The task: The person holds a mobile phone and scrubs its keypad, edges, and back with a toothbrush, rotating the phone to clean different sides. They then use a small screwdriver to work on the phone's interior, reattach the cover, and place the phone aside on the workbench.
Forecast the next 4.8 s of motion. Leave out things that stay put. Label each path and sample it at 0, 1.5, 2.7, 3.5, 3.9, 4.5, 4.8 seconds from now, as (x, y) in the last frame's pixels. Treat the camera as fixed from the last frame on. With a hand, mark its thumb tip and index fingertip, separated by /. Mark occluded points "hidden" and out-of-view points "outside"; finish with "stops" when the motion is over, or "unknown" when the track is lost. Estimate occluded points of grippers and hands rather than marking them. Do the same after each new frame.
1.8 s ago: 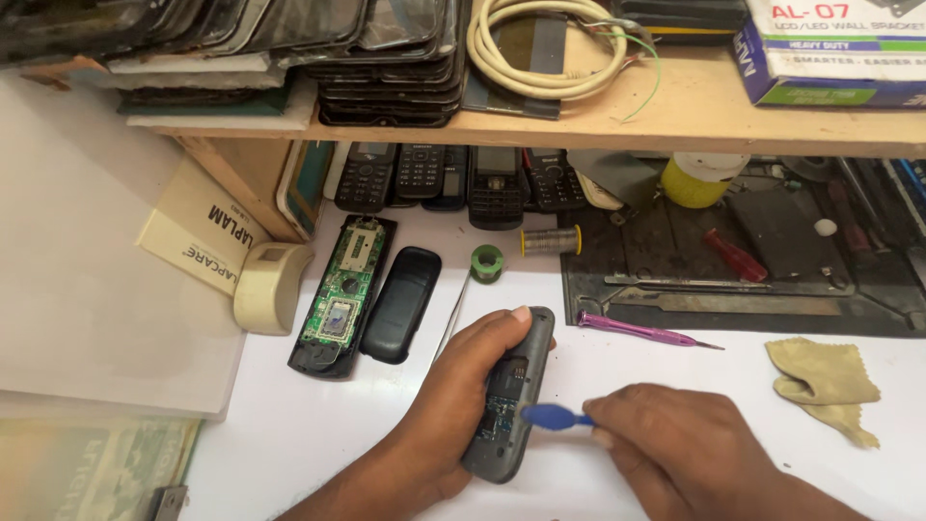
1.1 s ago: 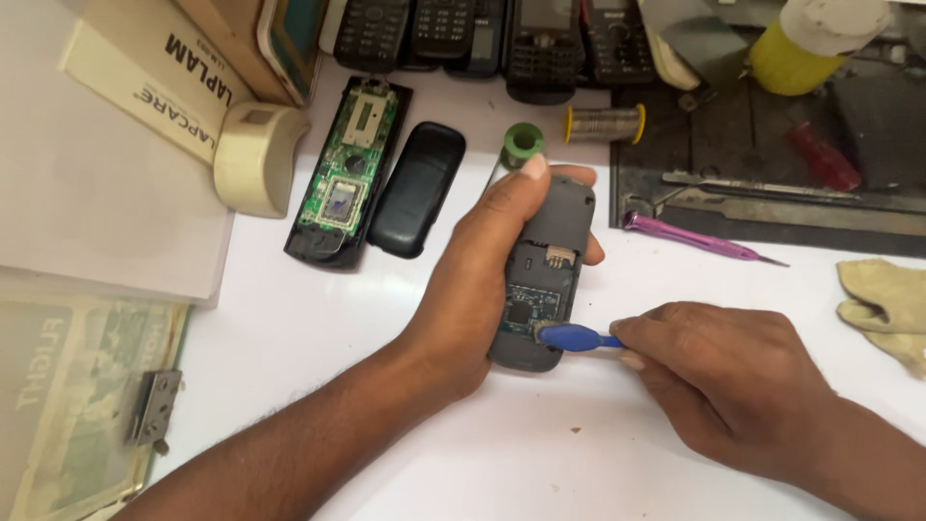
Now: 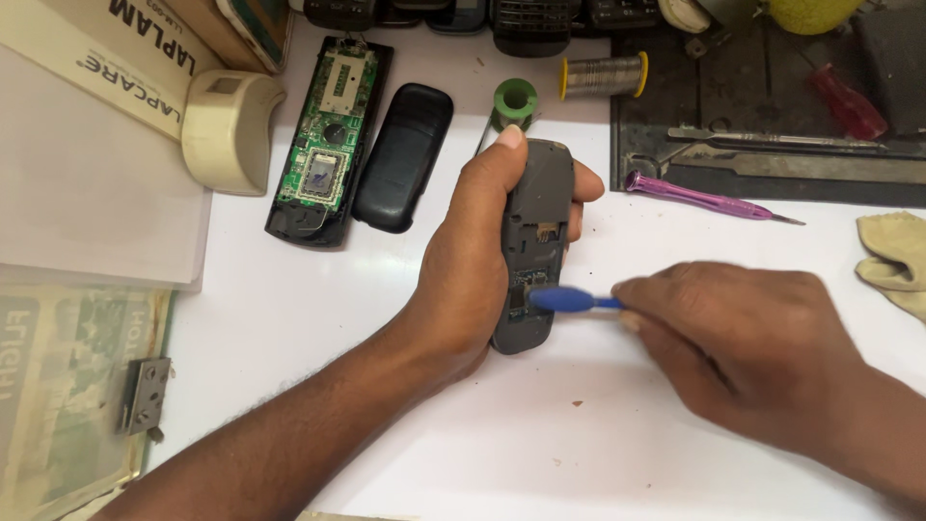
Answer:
dark grey keypad mobile phone: (534, 246) (556, 284) (572, 233) (550, 276) (579, 219) (526, 233) (559, 282)
blue toothbrush: (622, 304) (663, 262) (649, 396) (703, 252) (716, 322) (750, 302) (692, 264)
left hand: (508, 139)/(593, 194) (554, 150)/(621, 231) (607, 266)/(590, 174) (570, 140)/(608, 183) (688, 258)/(620, 178) (595, 151)/(575, 144) (574, 187)/(599, 226)
right hand: (638, 325)/(629, 299) (674, 272)/(676, 250) (645, 379)/(639, 390) (703, 272)/(691, 256) (734, 288)/(694, 317) (766, 284)/(719, 301) (694, 281)/(693, 251)

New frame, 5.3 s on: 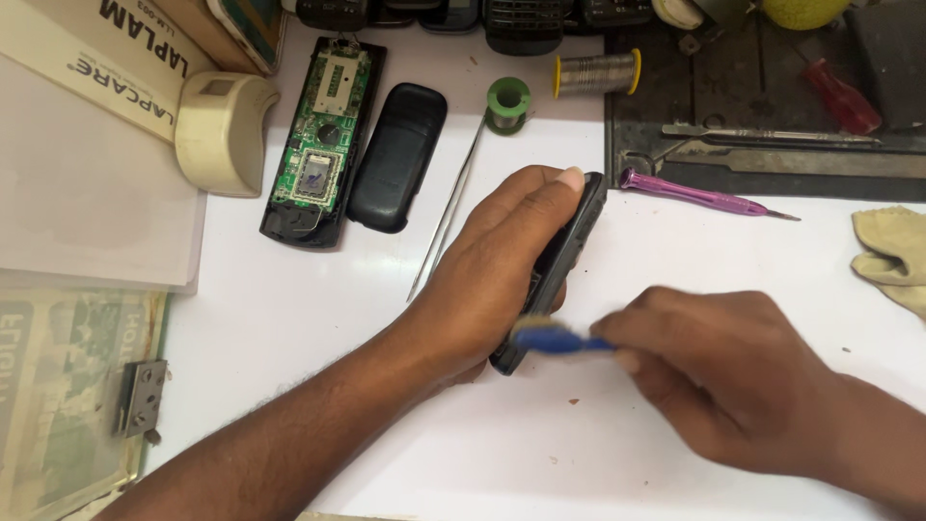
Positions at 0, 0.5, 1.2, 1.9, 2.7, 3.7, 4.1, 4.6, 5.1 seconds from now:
dark grey keypad mobile phone: (553, 271) (553, 275) (563, 295) (575, 319) (573, 320) (570, 317) (570, 305) (577, 287) (568, 279)
blue toothbrush: (619, 346) (660, 280) (696, 228) (677, 256) (670, 258) (669, 253) (675, 249) stops
left hand: (570, 167)/(593, 218) (567, 178)/(596, 205) (593, 241)/(628, 229) (585, 238)/(630, 295) (585, 239)/(631, 274) (585, 238)/(626, 290) (582, 239)/(622, 277) (598, 211)/(622, 225) (579, 202)/(606, 220)
right hand: (627, 362)/(608, 339) (656, 298)/(651, 268) (697, 238)/(700, 215) (670, 273)/(679, 242) (669, 275)/(683, 243) (665, 273)/(674, 241) (675, 267)/(686, 238) (681, 259)/(683, 233) (678, 258)/(679, 234)

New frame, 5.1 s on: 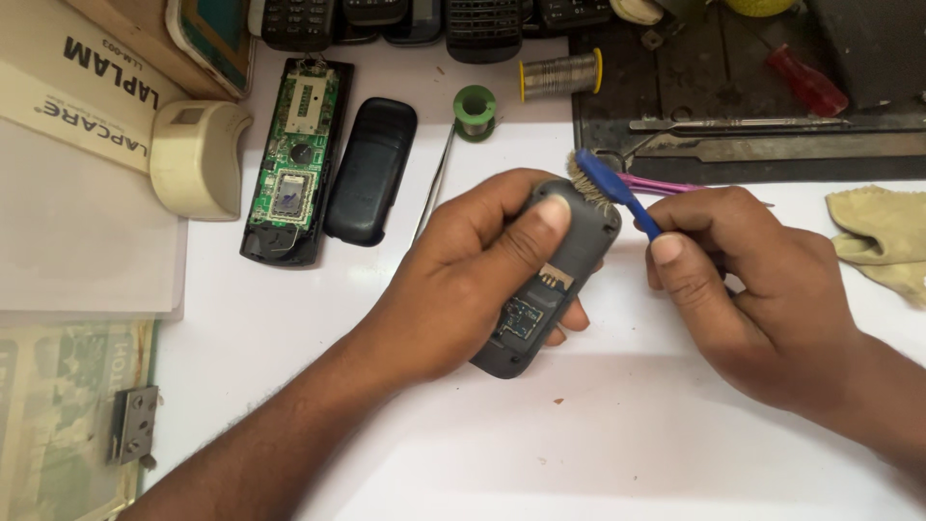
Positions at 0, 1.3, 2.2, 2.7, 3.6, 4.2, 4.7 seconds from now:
dark grey keypad mobile phone: (548, 279) (541, 277) (544, 278) (544, 274) (553, 274) (525, 251) (499, 206)
blue toothbrush: (658, 236) (616, 316) (629, 302) (610, 342) (678, 222) (614, 332) (640, 284)
left hand: (551, 203)/(584, 218) (540, 174)/(570, 228) (543, 165)/(574, 203) (539, 168)/(578, 216) (546, 172)/(583, 211) (505, 153)/(547, 194) (480, 143)/(499, 169)
right hand: (660, 250)/(659, 226) (619, 330)/(613, 304) (627, 319)/(621, 294) (619, 357)/(605, 328) (676, 235)/(686, 213) (622, 351)/(607, 322) (636, 302)/(636, 273)

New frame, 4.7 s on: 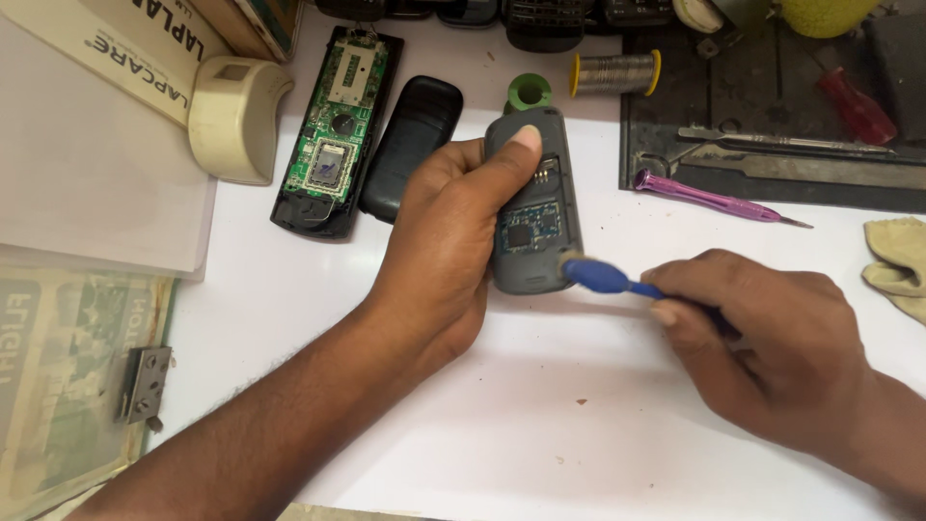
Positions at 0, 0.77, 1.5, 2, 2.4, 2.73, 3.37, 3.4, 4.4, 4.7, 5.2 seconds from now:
dark grey keypad mobile phone: (531, 201) (541, 207) (607, 207) (604, 237) (602, 230) (593, 225) (599, 240) (598, 240) (596, 251) (594, 249) (589, 240)
blue toothbrush: (663, 294) (665, 299) (740, 223) (728, 238) (661, 299) (702, 256) (644, 309) (643, 309) (648, 307) (692, 256) (639, 320)
left hand: (522, 135)/(533, 164) (532, 153)/(513, 144) (579, 174)/(545, 188) (599, 185)/(609, 234) (592, 174)/(602, 229) (583, 172)/(591, 229) (595, 183)/(592, 240) (597, 185)/(590, 240) (602, 207)/(594, 236) (599, 193)/(600, 242) (573, 170)/(602, 234)
right hand: (657, 311)/(660, 282) (656, 311)/(664, 286) (731, 237)/(748, 219) (727, 253)/(738, 231) (659, 307)/(667, 284) (690, 269)/(712, 242) (639, 327)/(632, 305) (639, 326)/(631, 304) (643, 322)/(626, 301) (678, 269)/(671, 250) (636, 336)/(621, 313)

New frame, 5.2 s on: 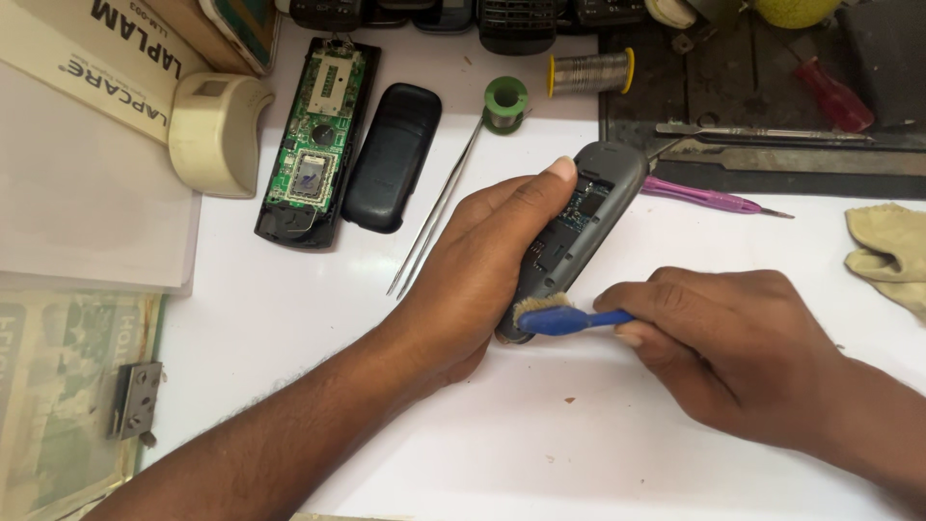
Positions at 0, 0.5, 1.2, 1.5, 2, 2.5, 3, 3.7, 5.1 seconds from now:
dark grey keypad mobile phone: (573, 239) (571, 244) (555, 216) (537, 203) (524, 202) (530, 202) (537, 199) (586, 238) (608, 276)
blue toothbrush: (628, 316) (700, 223) (627, 311) (631, 311) (622, 310) (618, 310) (637, 309) (698, 250) (719, 231)
left hand: (554, 169)/(586, 232) (561, 175)/(593, 232) (597, 216)/(576, 214) (558, 168)/(565, 207) (531, 156)/(557, 216) (545, 160)/(566, 222) (558, 163)/(562, 238) (564, 148)/(604, 238) (655, 229)/(645, 209)
right hand: (625, 332)/(610, 309) (689, 236)/(683, 223) (623, 328)/(611, 304) (624, 327)/(613, 297) (626, 319)/(619, 290) (623, 322)/(614, 293) (630, 324)/(630, 296) (681, 260)/(676, 246) (717, 236)/(681, 253)

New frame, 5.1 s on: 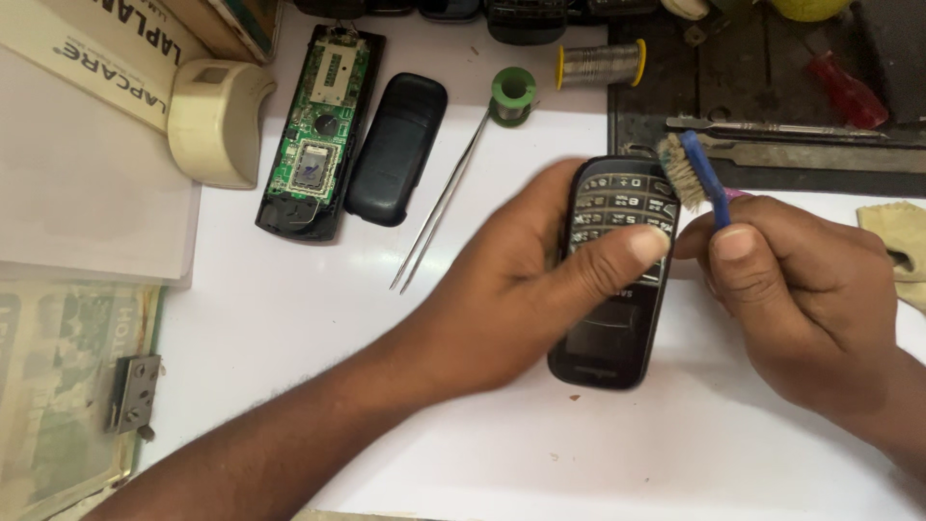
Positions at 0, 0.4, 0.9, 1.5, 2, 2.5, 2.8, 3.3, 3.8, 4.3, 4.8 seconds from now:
dark grey keypad mobile phone: (615, 272) (578, 269) (578, 270) (572, 272) (554, 246) (507, 206) (507, 204) (530, 214) (552, 225) (577, 253) (592, 242)
blue toothbrush: (725, 229) (690, 270) (636, 336) (654, 308) (637, 338) (641, 312) (641, 309) (630, 323) (639, 319) (698, 230) (703, 222)
left hand: (665, 224)/(652, 205) (577, 161)/(631, 196) (586, 166)/(626, 195) (620, 185)/(621, 212) (567, 179)/(608, 220) (476, 116)/(576, 169) (472, 114)/(559, 162) (564, 137)/(554, 174) (544, 134)/(561, 197) (582, 150)/(602, 218) (625, 269)/(624, 186)
right hand: (724, 233)/(686, 250) (668, 280)/(669, 271) (620, 353)/(625, 327) (635, 325)/(636, 306) (627, 359)/(619, 317) (625, 330)/(632, 303) (626, 330)/(633, 300) (617, 344)/(622, 309) (622, 335)/(623, 306) (679, 239)/(677, 232) (696, 227)/(680, 248)

